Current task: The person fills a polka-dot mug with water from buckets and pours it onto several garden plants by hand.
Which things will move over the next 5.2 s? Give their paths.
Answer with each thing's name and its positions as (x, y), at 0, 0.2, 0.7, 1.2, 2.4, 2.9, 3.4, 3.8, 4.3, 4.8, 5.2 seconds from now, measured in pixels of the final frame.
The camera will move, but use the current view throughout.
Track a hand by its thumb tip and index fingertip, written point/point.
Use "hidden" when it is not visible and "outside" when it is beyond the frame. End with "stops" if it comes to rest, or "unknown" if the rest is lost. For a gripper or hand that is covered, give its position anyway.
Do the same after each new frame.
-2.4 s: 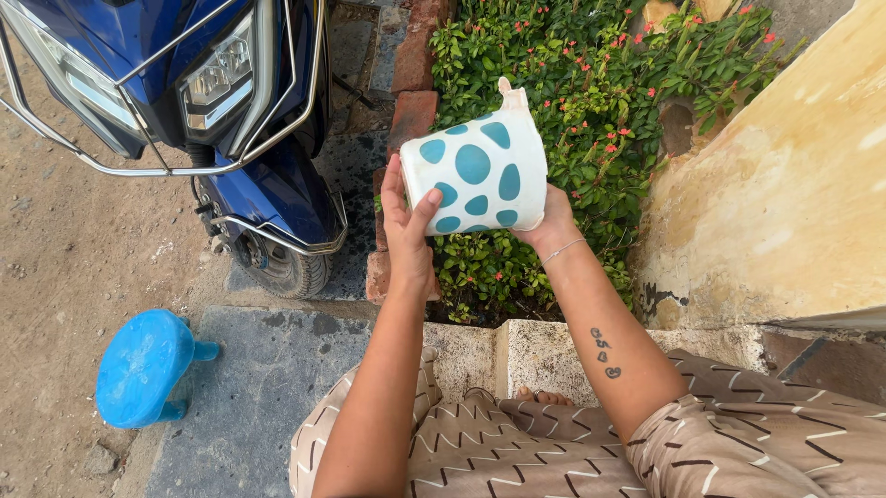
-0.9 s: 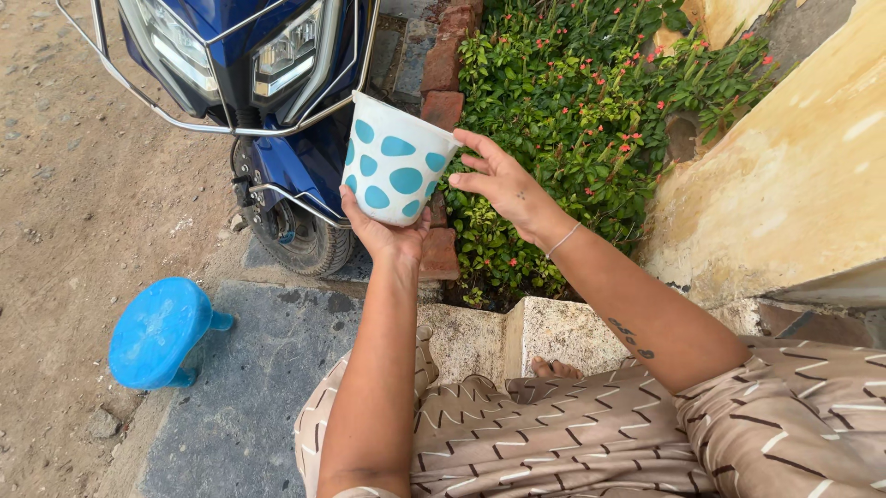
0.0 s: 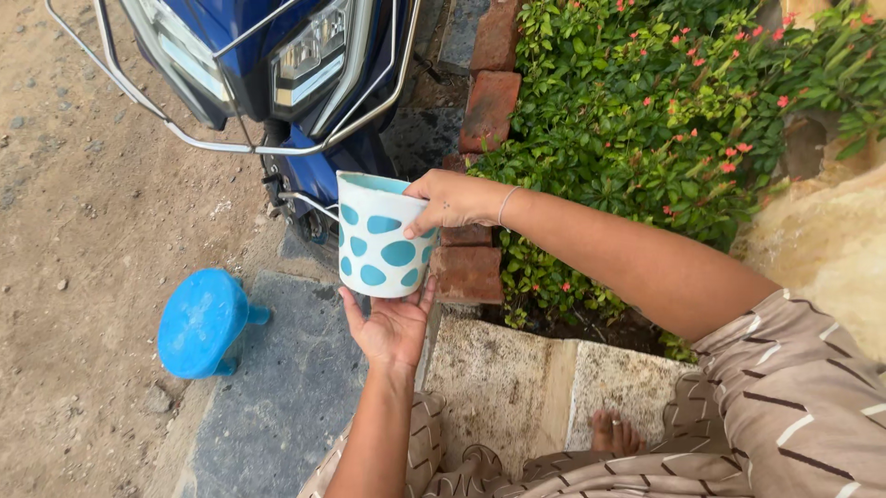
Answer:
white mug with blue polka dots: (385, 235) (395, 177) (406, 132) hidden hidden hidden hidden hidden hidden outside outside
left hand: (339, 287)/(383, 256) (350, 246)/(384, 217) (408, 223)/(439, 208) outside unknown
right hand: (408, 239)/(398, 220) (429, 178)/(425, 166) (406, 148)/(399, 128) unknown

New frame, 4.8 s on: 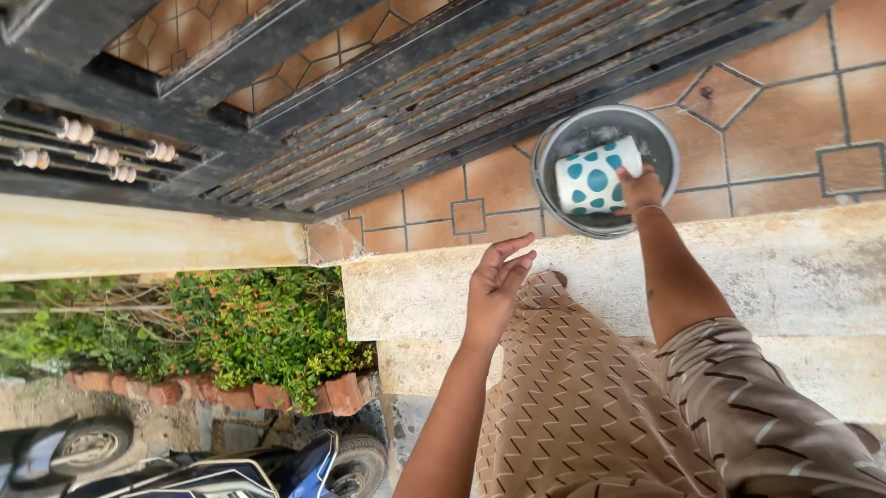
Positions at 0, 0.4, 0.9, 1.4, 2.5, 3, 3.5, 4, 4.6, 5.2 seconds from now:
white mug with blue polka dots: (597, 178) (599, 180) (613, 178) (604, 143) outside outside outside outside outside outside
left hand: (526, 263)/(526, 245) (515, 254)/(514, 237) (444, 291)/(441, 276) (306, 446)/(306, 432) outside outside outside outside outside outside
right hand: (615, 168)/(629, 166) (610, 172)/(629, 166) (599, 188)/(611, 170) (603, 166)/(596, 148) outside outside outside outside outside outside

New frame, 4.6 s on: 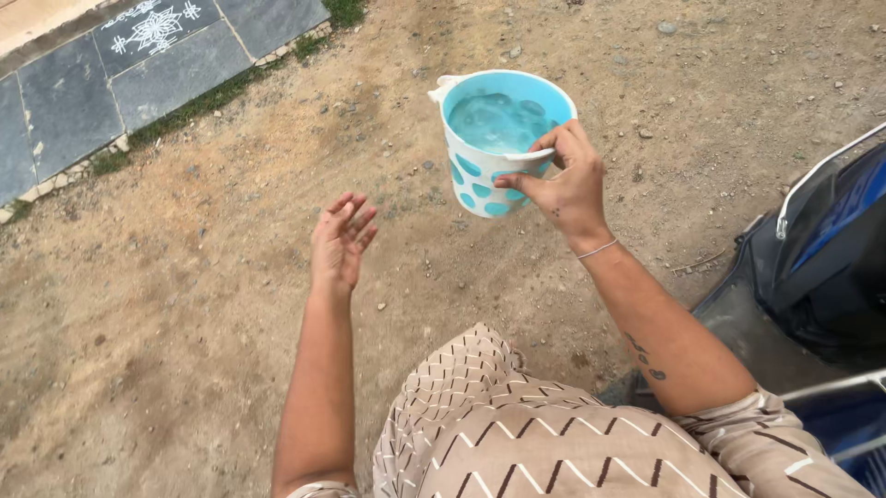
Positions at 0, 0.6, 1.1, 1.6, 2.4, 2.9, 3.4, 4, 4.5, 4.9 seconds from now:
white mug with blue polka dots: (504, 141) outside outside outside outside outside outside outside outside outside
left hand: (351, 208)/(352, 197) outside outside outside outside outside outside outside outside outside
right hand: (495, 185)/(533, 160) outside outside outside outside outside outside outside outside outside

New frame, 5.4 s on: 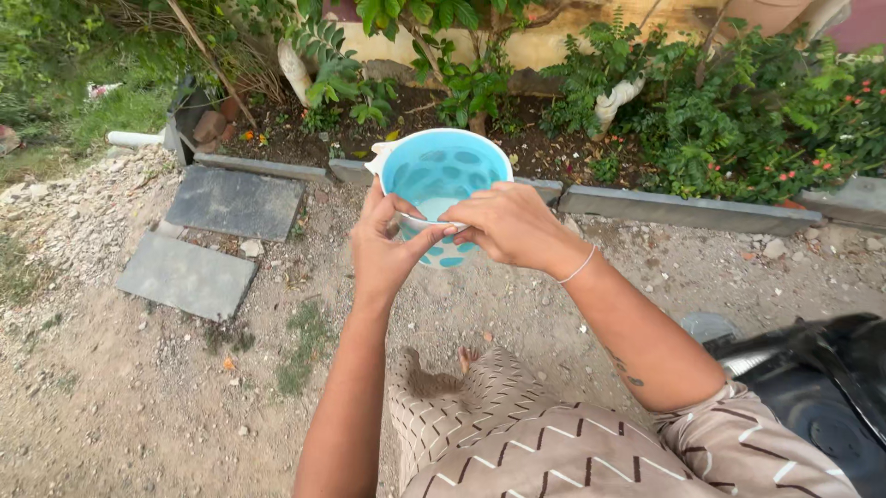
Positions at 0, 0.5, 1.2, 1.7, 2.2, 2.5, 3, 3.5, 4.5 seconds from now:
white mug with blue polka dots: (443, 194) (391, 50) (408, 11) outside outside (474, 15) outside (448, 9) outside
left hand: (450, 226)/(419, 218) (338, 94)/(340, 92) (374, 16)/(416, 19) outside outside (434, 3)/(454, 15) outside (408, 7)/(431, 13) outside/(367, 2)
right hand: (456, 242)/(447, 229) (400, 77)/(392, 61) outside outside (552, 3)/(550, 7) (538, 19)/(534, 27) outside (524, 27)/(517, 35) (464, 15)/(456, 32)

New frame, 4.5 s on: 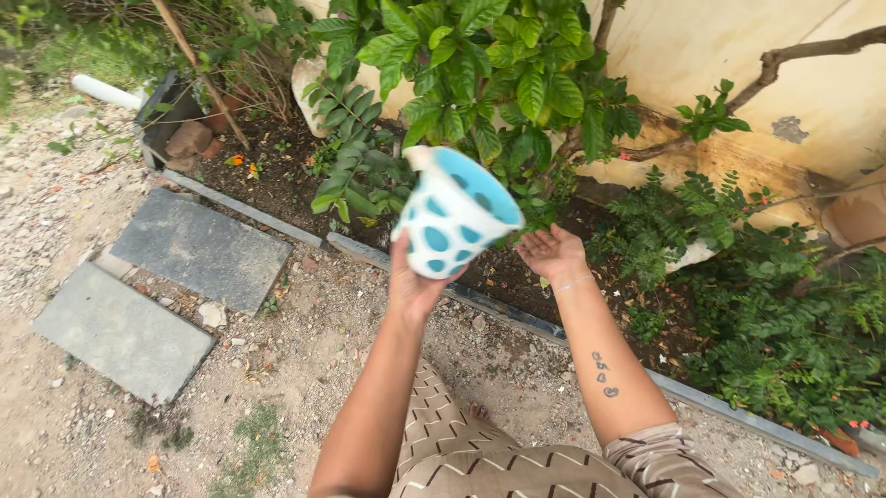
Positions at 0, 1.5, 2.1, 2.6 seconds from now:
white mug with blue polka dots: (454, 213) (173, 266) (118, 342) (92, 386)
left hand: (395, 229)/(424, 210) (129, 327)/(189, 265) (94, 423)/(139, 337) (67, 473)/(112, 377)
right hand: (555, 221)/(536, 228) (399, 163)/(397, 147) (387, 159)/(380, 142) (335, 168)/(327, 151)

